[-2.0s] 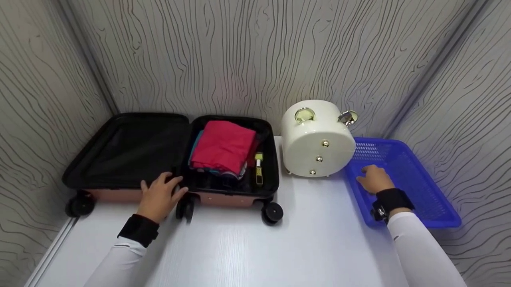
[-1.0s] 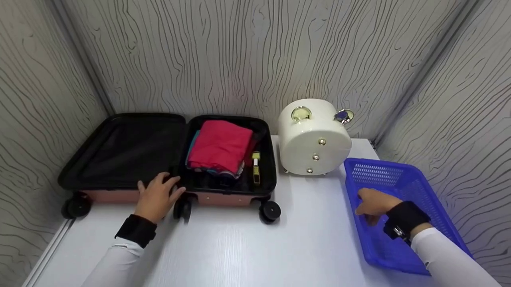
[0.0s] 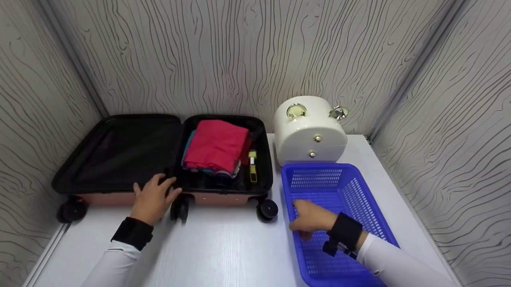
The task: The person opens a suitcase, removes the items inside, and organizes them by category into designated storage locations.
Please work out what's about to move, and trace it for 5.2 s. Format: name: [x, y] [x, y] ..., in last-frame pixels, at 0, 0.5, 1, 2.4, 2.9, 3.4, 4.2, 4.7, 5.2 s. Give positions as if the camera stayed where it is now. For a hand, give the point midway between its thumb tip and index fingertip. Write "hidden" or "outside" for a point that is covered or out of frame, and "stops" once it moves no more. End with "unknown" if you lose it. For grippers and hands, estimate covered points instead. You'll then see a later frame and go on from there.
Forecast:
folded pink garment: [217, 145] [217, 145] [217, 145] [219, 145] [219, 144] [220, 143] [238, 137] [246, 142] [268, 163]
left hand: [184, 191] [184, 191] [191, 178] [210, 158] unknown
right hand: [298, 226] [288, 226] [276, 185] [244, 158] [241, 161] [236, 164] [251, 144] [260, 147] [290, 156]

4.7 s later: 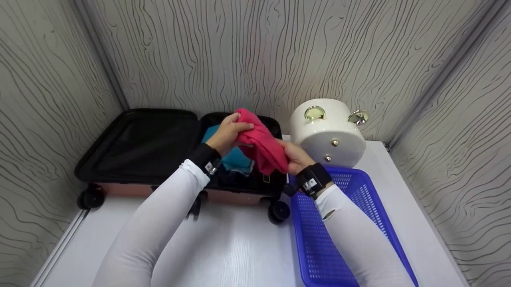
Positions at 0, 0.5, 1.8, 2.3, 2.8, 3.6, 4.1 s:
folded pink garment: [263, 142] [283, 165] [334, 226] [333, 226] [333, 230] [329, 229] [329, 229]
folded teal garment: [232, 155] [232, 155] [232, 155] [232, 155] [232, 155] [232, 155] [234, 143]
left hand: [257, 131] [265, 151] [322, 217] unknown
right hand: [275, 148] [305, 158] [352, 219] [350, 217] [342, 218] [309, 186] [279, 157]

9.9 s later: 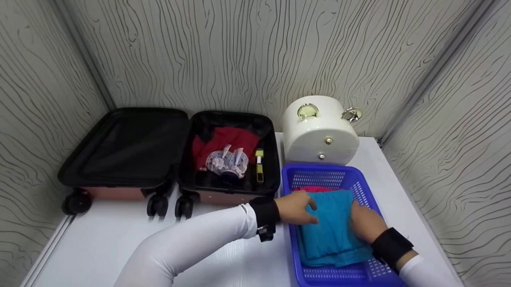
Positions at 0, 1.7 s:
folded teal garment: [332, 227] [345, 222]
left hand: [322, 224] [220, 151]
right hand: [359, 216] [257, 149]

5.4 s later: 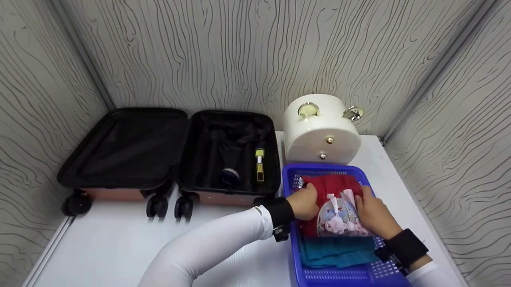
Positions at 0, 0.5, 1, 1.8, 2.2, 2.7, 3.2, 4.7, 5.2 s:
blue plastic basket: [339, 223] [339, 223] [339, 223] [339, 223] [339, 223] [366, 230] [403, 230] [415, 201] [406, 179]
red garment with floral print: [335, 206] [336, 217] [330, 218] [390, 158] stops
left hand: [319, 200] [321, 212] [317, 230] [261, 201] [245, 203] stops
right hand: [362, 202] [359, 205] [335, 218] [294, 210] [293, 212] [315, 227] [354, 222] [377, 218] [371, 195]

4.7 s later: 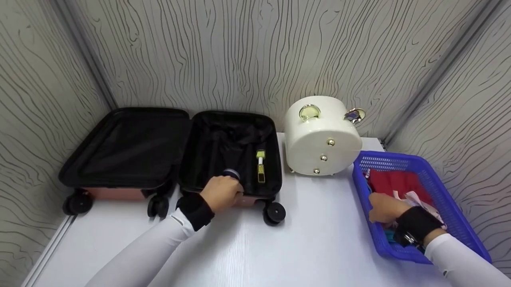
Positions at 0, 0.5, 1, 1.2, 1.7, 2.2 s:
blue plastic basket: [415, 204] [406, 182] [395, 164] [394, 161] stops
left hand: [244, 201] [244, 202] [244, 202] [244, 201] [250, 204] [280, 172]
right hand: [377, 220] [372, 197] [367, 177] [365, 172] [368, 183] [366, 154]

